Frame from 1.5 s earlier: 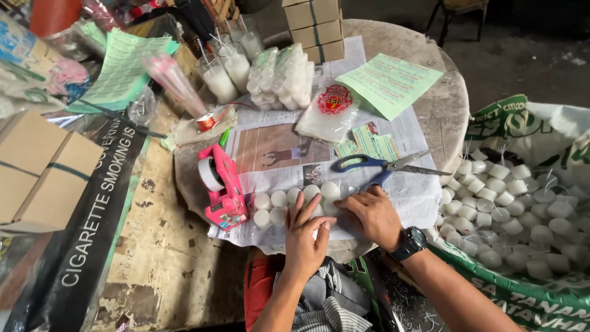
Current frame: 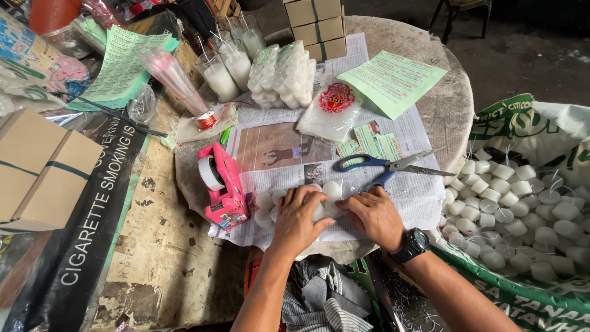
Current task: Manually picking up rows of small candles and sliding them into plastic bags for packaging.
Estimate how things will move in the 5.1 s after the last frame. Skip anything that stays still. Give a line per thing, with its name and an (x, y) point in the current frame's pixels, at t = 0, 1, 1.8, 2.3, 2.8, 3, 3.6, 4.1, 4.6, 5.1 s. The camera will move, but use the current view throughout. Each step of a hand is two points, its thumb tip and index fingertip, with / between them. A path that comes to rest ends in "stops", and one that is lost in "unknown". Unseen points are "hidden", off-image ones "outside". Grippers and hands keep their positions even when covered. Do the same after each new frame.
left hand: (331, 221)/(325, 204) (319, 198)/(319, 193) (252, 234)/(248, 234) (263, 242)/(251, 232) (255, 232)/(253, 231) (253, 231)/(251, 230) (252, 229)/(250, 229) (255, 231)/(246, 228) (265, 233)/(252, 226) (262, 227)/(255, 228)
right hand: (345, 209)/(344, 209) (348, 211)/(334, 204) (345, 212)/(323, 206) (346, 211)/(325, 205) (285, 229)/(271, 215) (277, 231)/(271, 222) (272, 228)/(272, 225) stops

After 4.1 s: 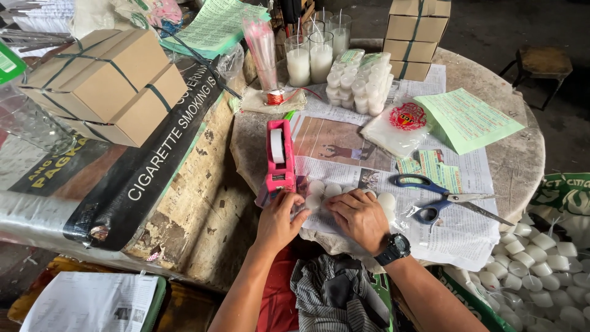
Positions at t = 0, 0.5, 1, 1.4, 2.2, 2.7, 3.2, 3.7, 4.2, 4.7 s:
left hand: (308, 211)/(301, 205) (315, 216)/(306, 206) (314, 209)/(308, 208) (299, 195)/(295, 194) (278, 170)/(271, 173) (282, 190)/(277, 189) (276, 170)/(271, 170) (281, 194)/(282, 195) (313, 216)/(315, 212) (316, 209)/(313, 204)

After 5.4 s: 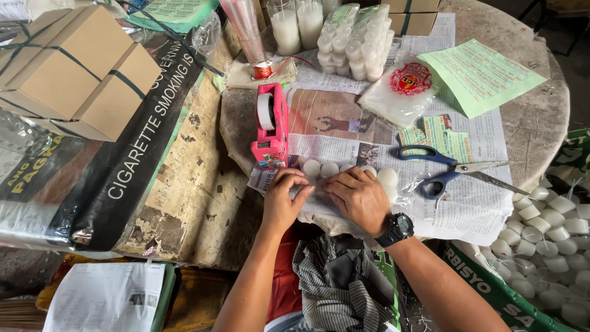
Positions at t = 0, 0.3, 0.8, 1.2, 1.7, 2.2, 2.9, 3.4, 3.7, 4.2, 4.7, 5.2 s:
left hand: (313, 187)/(304, 184) (311, 184)/(302, 183) (309, 185)/(308, 173) (320, 207)/(314, 183) (277, 158)/(268, 154) (264, 121)/(257, 120) (272, 165)/(268, 166) (298, 200)/(308, 200) (319, 206)/(330, 205) (341, 203)/(350, 202) (344, 197)/(348, 191) (344, 194)/(342, 186)
right hand: (327, 189)/(330, 192) (326, 189)/(329, 193) (327, 189)/(331, 192) (330, 191)/(328, 192) (329, 191)/(330, 194) (329, 191)/(329, 192) (328, 191)/(330, 193) (326, 190)/(334, 193) (369, 185)/(365, 175) (368, 203)/(367, 191) (352, 202)/(365, 192) (352, 203)/(364, 191)

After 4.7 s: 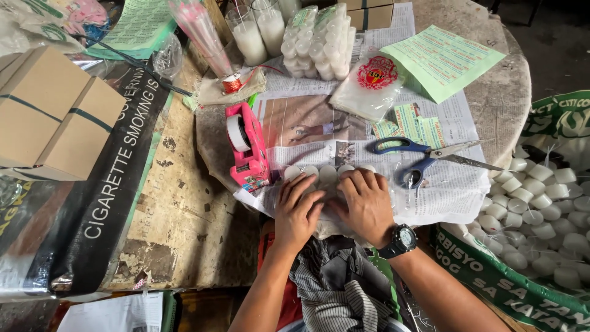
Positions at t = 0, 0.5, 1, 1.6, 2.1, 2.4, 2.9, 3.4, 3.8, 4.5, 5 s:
clear plastic bag of white candles: (329, 184) (329, 183) (331, 182) (330, 182) (322, 187) (327, 186) (325, 173) (324, 165) stops
left hand: (321, 199)/(324, 193) (321, 195)/(319, 188) (325, 186)/(320, 186) (317, 181)/(314, 177) (315, 208)/(298, 181) (323, 216)/(307, 187) (304, 163)/(309, 140) (327, 176)/(316, 153) (294, 205)/(298, 196) (321, 220)/(322, 216) (318, 221)/(317, 203)
right hand: (331, 202)/(342, 190) (332, 203)/(341, 190) (332, 202)/(334, 188) (334, 203)/(329, 185) (339, 210)/(333, 183) (374, 208)/(371, 173) (341, 246)/(339, 208) (347, 219)/(346, 188) (361, 240)/(357, 219) (337, 221)/(336, 207) (344, 213)/(337, 203)

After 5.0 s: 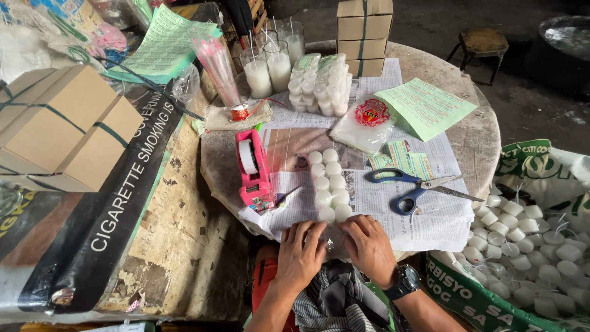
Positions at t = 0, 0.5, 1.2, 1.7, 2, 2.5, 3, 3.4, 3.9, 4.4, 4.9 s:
left hand: (323, 243)/(324, 224) (327, 235)/(331, 233) (326, 220)/(327, 224) (302, 225)/(303, 218) (312, 227)/(315, 226) (324, 221)/(324, 218) (329, 223)/(329, 221) (333, 220)/(329, 221) (334, 226)/(337, 225) (332, 221)/(332, 221) (336, 216)/(332, 214)
right hand: (347, 235)/(341, 226) (345, 234)/(341, 232) (342, 222)/(342, 223) (356, 232)/(354, 215) (326, 252)/(332, 220) (340, 232)/(334, 227) (342, 236)/(342, 220) (357, 214)/(354, 210) (355, 220)/(347, 212) (347, 227)/(346, 212) (352, 214)/(349, 209)

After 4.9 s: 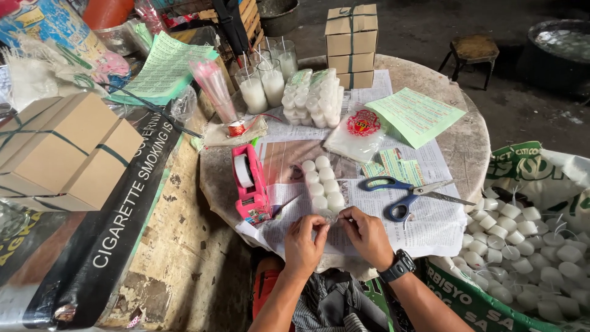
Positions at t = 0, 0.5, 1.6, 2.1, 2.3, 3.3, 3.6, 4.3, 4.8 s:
left hand: (327, 224)/(323, 222) (333, 224)/(325, 215) (338, 222)/(336, 215) (329, 218)/(326, 222) (327, 222)/(328, 217) (329, 221)/(325, 221) (324, 227)/(319, 229) stops
right hand: (343, 222)/(340, 218) (342, 212)/(343, 217) (343, 215)/(342, 207) (339, 226)/(341, 212) (335, 222)/(339, 219) (333, 220)/(338, 221) (334, 238)/(333, 223) (333, 226)/(338, 223) (334, 227)/(336, 220)

